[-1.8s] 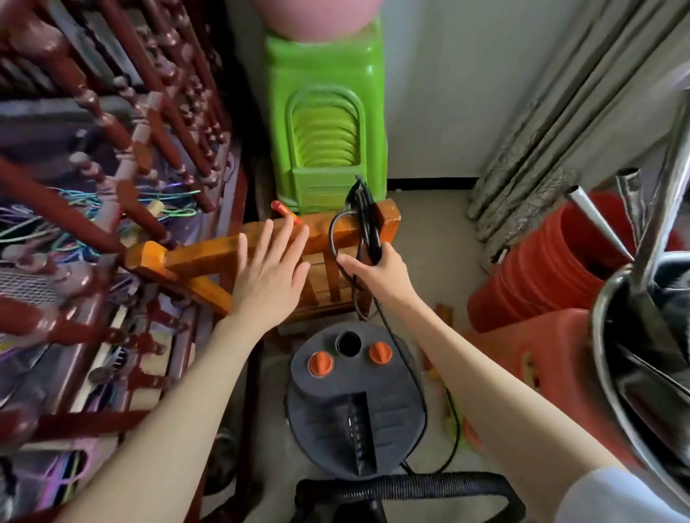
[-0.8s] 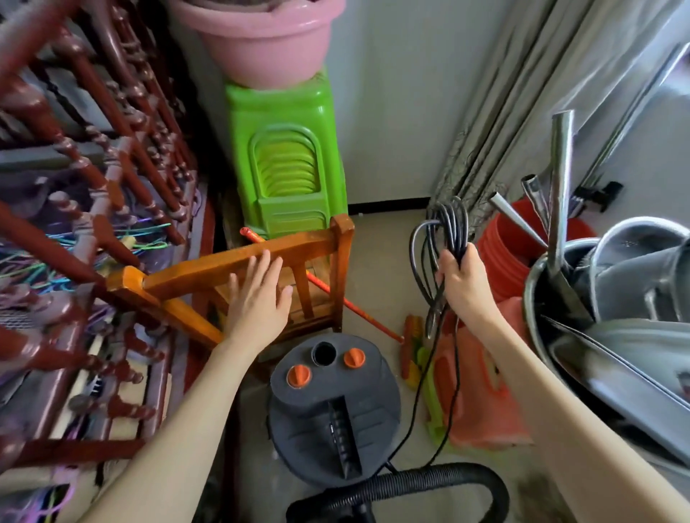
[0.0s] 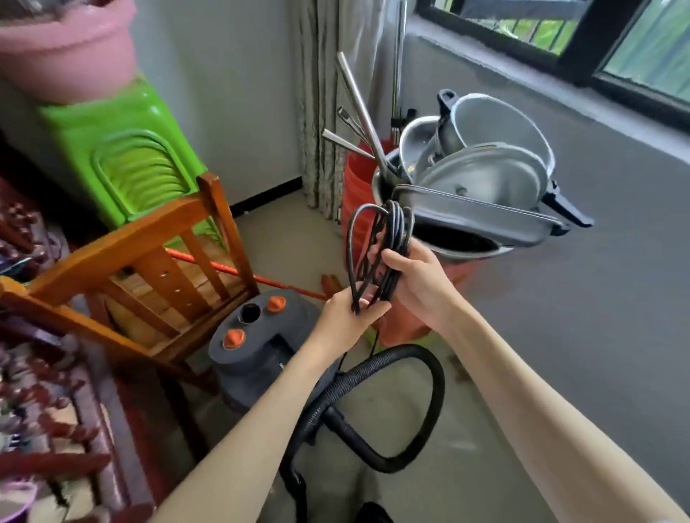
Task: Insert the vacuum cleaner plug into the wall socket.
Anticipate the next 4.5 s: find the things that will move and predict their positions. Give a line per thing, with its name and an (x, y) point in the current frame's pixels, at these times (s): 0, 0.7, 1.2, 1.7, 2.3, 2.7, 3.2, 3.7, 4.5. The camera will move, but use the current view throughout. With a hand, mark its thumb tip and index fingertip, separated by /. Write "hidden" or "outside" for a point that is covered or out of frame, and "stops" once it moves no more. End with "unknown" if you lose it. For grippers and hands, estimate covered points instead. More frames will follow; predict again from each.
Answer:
black power cord with plug: (392, 239) (519, 317) (471, 341) (444, 336) (441, 319) (437, 316) (417, 327) (398, 324) (445, 344)
black ribbed vacuum hose: (399, 354) (399, 354) (393, 357) (381, 361) (380, 350) (367, 337) (326, 298) (316, 303) (361, 329)
left hand: (387, 301)/(383, 294) (441, 362)/(440, 349) (346, 395)/(342, 375) (349, 388)/(342, 367) (345, 381)/(340, 357) (320, 364)/(313, 340) (253, 316)/(242, 299) (264, 307)/(257, 292) (321, 322)/(324, 301)
right hand: (379, 258)/(376, 244) (486, 338)/(482, 329) (452, 359)/(450, 351) (427, 344)/(429, 340) (420, 328)/(421, 326) (424, 331)/(423, 327) (412, 339)/(411, 340) (395, 335)/(396, 335) (441, 356)/(441, 356)

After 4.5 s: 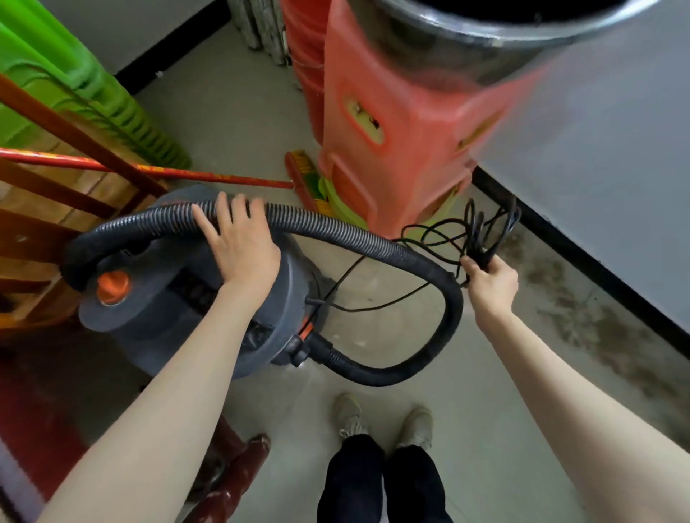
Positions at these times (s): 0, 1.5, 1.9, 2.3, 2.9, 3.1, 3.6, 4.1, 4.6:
black power cord with plug: (477, 239) (501, 324) (500, 348) (484, 389) (469, 430) (462, 429) (459, 431) (458, 428) (460, 425)
black ribbed vacuum hose: (334, 232) (410, 261) (417, 275) (448, 285) (461, 288) (412, 317) stops
left hand: (256, 234)/(254, 196) (387, 260)/(396, 235) (424, 397)/(421, 371) (397, 382)/(405, 364) (349, 369)/(344, 355) (324, 377)/(305, 366) (351, 344)/(345, 334) (416, 325)/(406, 322) (450, 315)/(439, 313)
right hand: (467, 257)/(466, 256) (495, 332)/(496, 334) (491, 352)/(493, 352) (478, 392)/(480, 393) (465, 439)/(466, 434) (453, 437)/(452, 432) (448, 431)/(447, 426) (441, 431)/(440, 426) (439, 428)/(437, 426)

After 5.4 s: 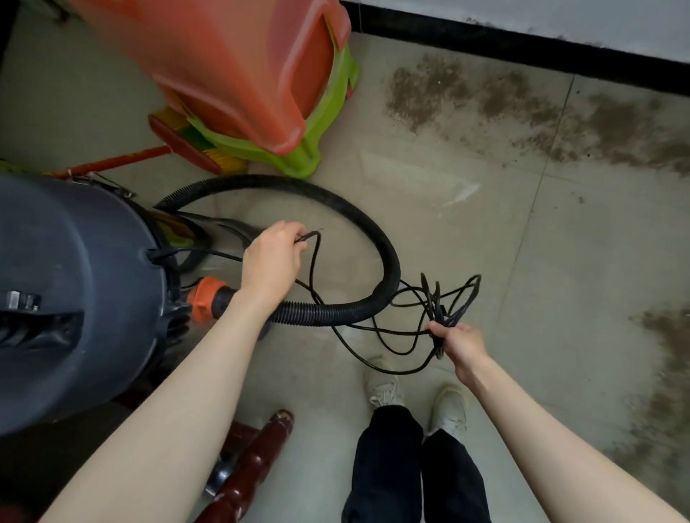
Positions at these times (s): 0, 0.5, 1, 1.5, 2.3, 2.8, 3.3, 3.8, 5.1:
black power cord with plug: (433, 311) (446, 324) (444, 325) (442, 326) (465, 361) (624, 470) outside hidden hidden
left hand: (302, 238)/(300, 228) (297, 297)/(297, 266) (313, 327)/(312, 314) (320, 304)/(320, 294) (411, 370)/(410, 363) (608, 472)/(615, 476) outside unknown
right hand: (428, 327)/(429, 321) (440, 336)/(439, 334) (440, 335)/(440, 334) (441, 337)/(443, 344) (475, 378)/(470, 385) (651, 416)/(625, 438) outside unknown

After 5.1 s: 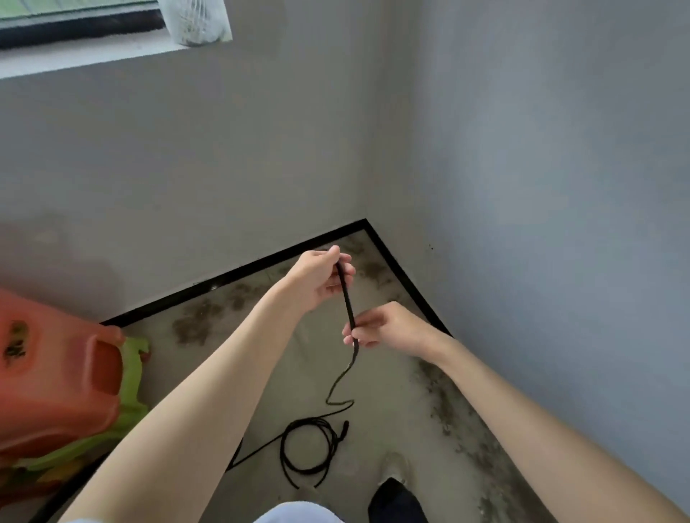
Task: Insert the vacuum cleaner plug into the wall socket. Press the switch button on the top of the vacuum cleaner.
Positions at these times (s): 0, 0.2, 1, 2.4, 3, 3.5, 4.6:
black power cord with plug: (354, 356) (365, 341) (435, 283) (390, 268) (388, 265) (388, 267) (311, 434)
left hand: (339, 249)/(351, 260) (381, 257)/(394, 269) (443, 216)/(449, 209) (420, 248)/(415, 251) (426, 248)/(417, 250) (427, 248)/(419, 249) (309, 246)/(283, 222)
right hand: (355, 333)/(344, 337) (419, 252)/(400, 265) (469, 210)/(463, 217) (444, 261)/(437, 248) (445, 263)/(437, 248) (444, 262)/(437, 247) (363, 234)/(350, 191)

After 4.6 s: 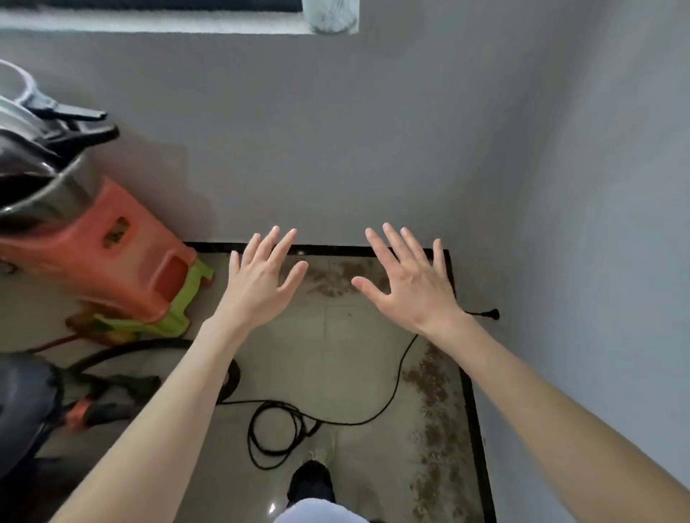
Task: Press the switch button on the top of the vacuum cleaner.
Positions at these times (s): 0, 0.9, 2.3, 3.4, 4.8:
gray canister vacuum cleaner: (32, 415) (32, 415) (65, 418) (57, 420) (57, 420)
orange vacuum knob: hidden outside outside outside (3, 379)
left hand: (302, 260)/(294, 226) outside outside outside outside
right hand: (355, 273)/(369, 222) outside outside/(12, 413) outside/(5, 371) (17, 372)/(11, 367)

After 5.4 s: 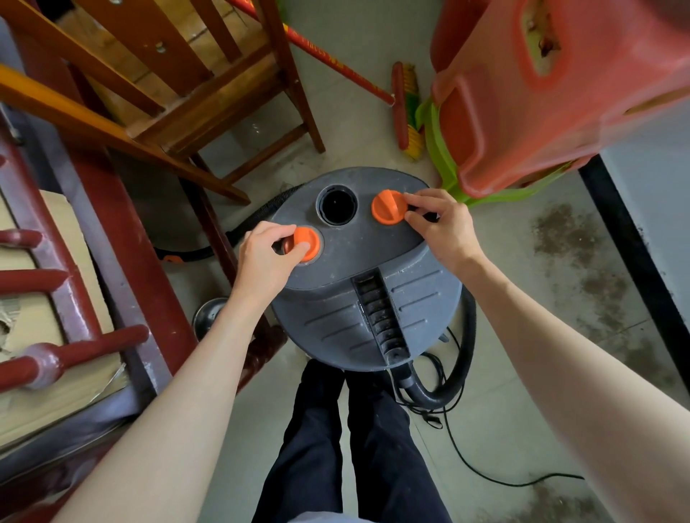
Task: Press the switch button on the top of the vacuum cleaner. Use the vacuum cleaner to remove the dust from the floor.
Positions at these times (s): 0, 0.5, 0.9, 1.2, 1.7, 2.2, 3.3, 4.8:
black ribbed vacuum hose: (468, 340) (468, 340) (468, 340) (468, 340) (468, 340) (468, 340) (468, 340) (505, 361)
left hand: (303, 244)/(295, 228) (297, 250)/(293, 222) (297, 251)/(292, 223) (297, 251)/(295, 224) (296, 252)/(294, 224) (299, 254)/(297, 226) (493, 410)/(505, 380) (494, 387)/(494, 378)
right hand: (407, 214)/(403, 196) (390, 208)/(392, 199) (392, 210)/(393, 200) (400, 211)/(368, 195) (362, 203)/(372, 199) (380, 221)/(382, 195) (533, 417)/(539, 395) (495, 339)/(488, 341)

